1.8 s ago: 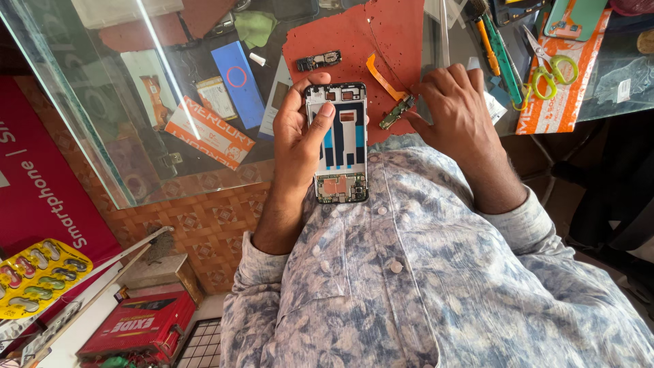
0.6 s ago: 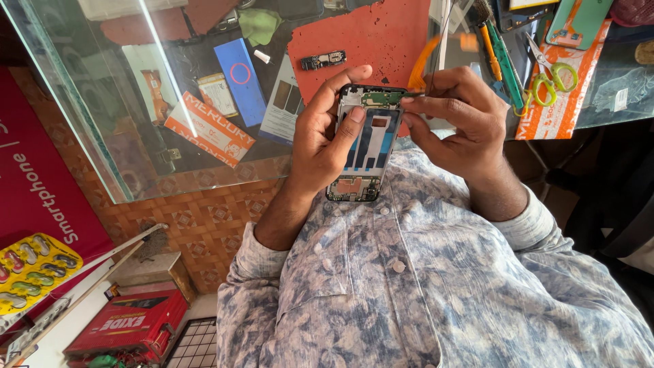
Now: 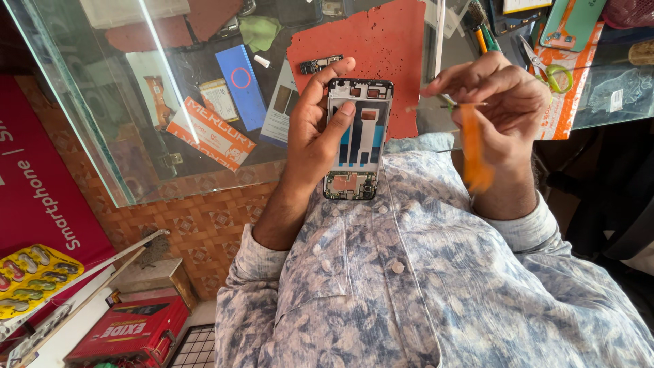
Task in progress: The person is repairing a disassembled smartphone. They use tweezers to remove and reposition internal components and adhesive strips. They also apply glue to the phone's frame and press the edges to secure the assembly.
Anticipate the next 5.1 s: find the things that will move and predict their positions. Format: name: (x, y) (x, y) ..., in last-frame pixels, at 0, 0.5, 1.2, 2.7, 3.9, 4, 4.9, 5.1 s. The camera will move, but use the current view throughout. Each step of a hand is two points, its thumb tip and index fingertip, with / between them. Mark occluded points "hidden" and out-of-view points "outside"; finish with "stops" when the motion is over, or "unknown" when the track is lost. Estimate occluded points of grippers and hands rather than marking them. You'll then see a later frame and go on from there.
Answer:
open smartphone frame: (356, 139) (360, 139) (363, 140) (366, 148) (394, 167) (392, 172) (401, 170) (390, 163)
green circuit board with orange flex cable: (458, 104) (412, 112) (407, 107) (378, 105) (401, 157) (401, 164) (399, 156) (398, 154)
left hand: (352, 106)/(347, 64) (357, 106)/(355, 65) (346, 106)/(360, 78) (368, 111)/(378, 87) (375, 158)/(388, 134) (375, 164)/(389, 143) (385, 172)/(404, 151) (375, 156)/(389, 130)
right hand: (462, 110)/(473, 97) (420, 119)/(418, 103) (411, 117)/(427, 106) (398, 123)/(392, 111) (431, 156)/(432, 146) (431, 158)/(437, 152) (422, 171)/(429, 149) (423, 158)/(425, 134)

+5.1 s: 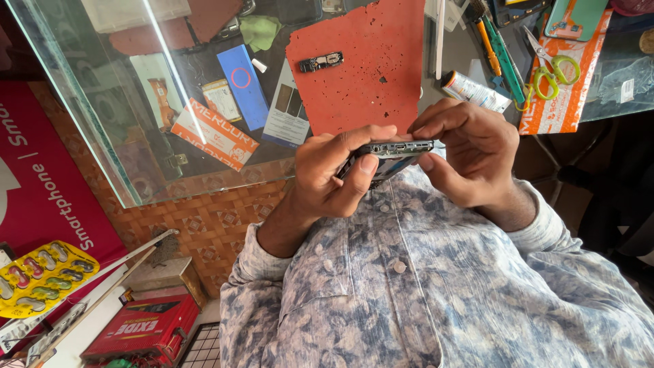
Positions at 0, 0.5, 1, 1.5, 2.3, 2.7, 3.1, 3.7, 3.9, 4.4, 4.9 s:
open smartphone frame: (388, 160) (387, 148) (387, 125) (395, 126) (401, 49) (354, 65) (360, 74) (395, 102) (395, 116) (377, 149) (385, 146)
green circuit board with orange flex cable: (396, 151) (397, 128) (405, 84) (419, 87) (424, 102) (377, 127) (377, 138) (394, 165) (399, 177) (382, 196) (389, 192)
left hand: (373, 154)/(386, 127) (374, 139)/(384, 105) (361, 114)/(379, 88) (383, 105)/(372, 85) (308, 112)/(299, 63) (360, 106)/(351, 81) (361, 114)/(358, 90) (383, 144)/(382, 108) (385, 155)/(388, 119) (385, 122)/(373, 95) (395, 135)/(381, 108)
right hand: (422, 154)/(423, 130) (422, 129)/(427, 123) (427, 94)/(430, 68) (418, 97)/(420, 69) (426, 91)/(435, 49) (383, 143)/(379, 106) (408, 121)/(408, 122) (435, 100)/(435, 98) (433, 100)/(438, 99) (415, 134)/(419, 134) (418, 136)/(429, 140)

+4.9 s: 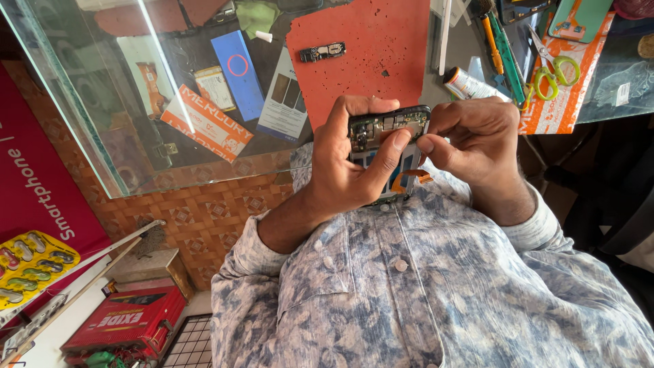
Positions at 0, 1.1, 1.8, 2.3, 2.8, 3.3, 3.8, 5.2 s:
open smartphone frame: (389, 146) (379, 155) (409, 179) (414, 179) (408, 175) (419, 185) (421, 187) (423, 181)
green circuit board with orange flex cable: (393, 194) hidden (432, 192) (434, 196) (436, 193) (441, 201) stops
left hand: (402, 136)/(388, 107) (414, 152)/(395, 139) (434, 181)/(427, 158) (434, 181)/(429, 156) (428, 174)/(422, 151) (434, 186)/(431, 163) (436, 190)/(432, 165) (438, 188)/(434, 160)
right hand: (422, 137)/(433, 141) (414, 147)/(425, 140) (443, 165)/(451, 145) (442, 161)/(458, 143) (435, 155)/(449, 153) (451, 165)/(456, 148) (449, 168)/(460, 154) (448, 162)/(456, 146)

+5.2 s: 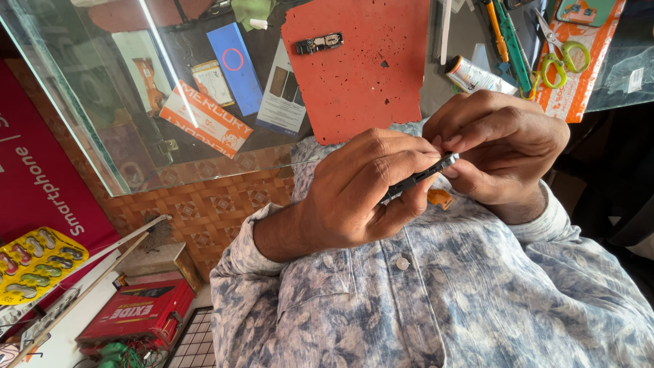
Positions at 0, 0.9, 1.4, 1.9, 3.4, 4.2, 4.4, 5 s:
open smartphone frame: (418, 177) (411, 157) (387, 133) (341, 102) (349, 57) (340, 73) (337, 75) (350, 77)
green circuit board with orange flex cable: (437, 198) (433, 191) (393, 179) (376, 158) (363, 122) (352, 140) (350, 142) (360, 147)
long metal tweezers: (446, 26) (446, 26) (446, 26) (446, 26) (446, 26) (435, 8) (432, 57) (467, 68)
left hand: (433, 185)/(428, 155) (428, 156)/(423, 135) (400, 109)/(395, 94) (325, 46)/(317, 27) (370, 97)/(351, 41) (359, 128)/(336, 52) (360, 127)/(335, 53) (368, 132)/(343, 54)
right hand: (443, 157)/(452, 140) (436, 148)/(449, 133) (439, 105)/(434, 91) (398, 126)/(397, 115) (376, 124)/(381, 131) (453, 25)/(440, 3) (436, 94)/(425, 31) (445, 73)/(455, 62)

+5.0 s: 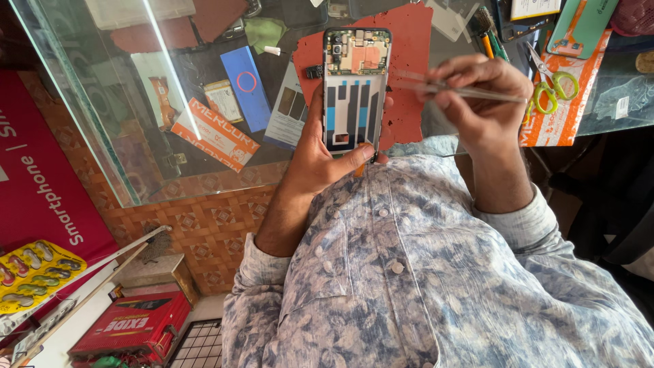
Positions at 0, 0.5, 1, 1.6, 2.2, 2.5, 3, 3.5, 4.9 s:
open smartphone frame: (354, 96) (364, 98) (364, 99) (366, 103) (367, 99) (363, 91) (368, 95) (380, 102) (378, 96)
green circuit board with orange flex cable: (362, 160) (366, 164) (365, 166) (364, 171) (370, 164) (379, 155) (382, 163) (387, 162) (387, 159)
long metal tweezers: (462, 90) (449, 97) (448, 97) (459, 102) (480, 108) (426, 144) (483, 112) (498, 106) (475, 117)
left hand: (370, 147)/(348, 74) (376, 149)/(356, 76) (376, 150)/(356, 81) (372, 154)/(360, 79) (380, 158)/(356, 75) (387, 156)/(349, 78) (389, 156)/(361, 73) (386, 161)/(364, 86) (392, 151)/(371, 79)
right hand: (442, 94)/(451, 84) (425, 102)/(438, 91) (427, 103)/(438, 92) (438, 108)/(447, 99) (451, 113)/(450, 101) (389, 151)/(399, 133) (454, 119)/(451, 99) (453, 107)/(473, 84) (434, 122)/(449, 110)

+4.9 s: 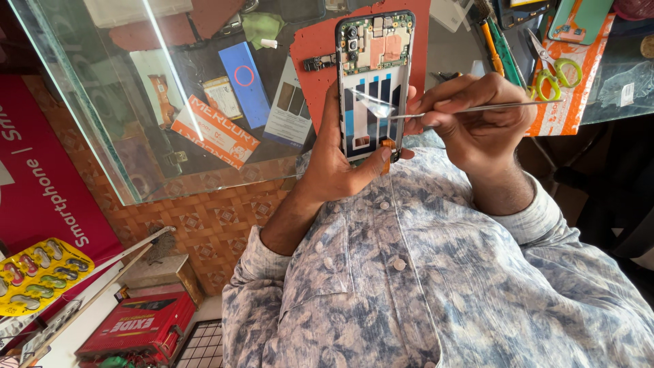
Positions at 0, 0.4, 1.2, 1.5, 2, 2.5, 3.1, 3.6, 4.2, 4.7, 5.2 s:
open smartphone frame: (374, 90) (350, 79) (348, 80) (347, 81) (347, 79) (336, 90) (355, 99) (363, 99) (371, 107) stops
green circuit board with orange flex cable: (384, 154) (373, 150) (375, 151) (373, 152) (364, 147) (355, 153) (372, 162) (379, 169) (390, 172) stops
long metal tweezers: (472, 108) (473, 125) (479, 112) (481, 110) (512, 107) (530, 72) (498, 101) (491, 97) (466, 116) stops
clear plastic film: (373, 105) (362, 142) (364, 150) (368, 139) (382, 133) (371, 18) stops
left hand: (390, 146)/(367, 73) (376, 136)/(347, 69) (368, 154)/(340, 69) (362, 159)/(339, 66) (365, 151)/(336, 68) (347, 114)/(335, 63) (367, 128)/(356, 92) (384, 147)/(354, 83) (386, 156)/(357, 83) stops
right hand: (430, 115)/(446, 102) (432, 136)/(441, 126) (476, 117)/(480, 107) (481, 113)/(488, 98) (510, 113)/(515, 96) (502, 53)/(527, 45) (488, 99)/(457, 90) (465, 98)/(468, 90) (438, 112)/(457, 98) (436, 110)/(455, 99) (438, 107)/(456, 95)

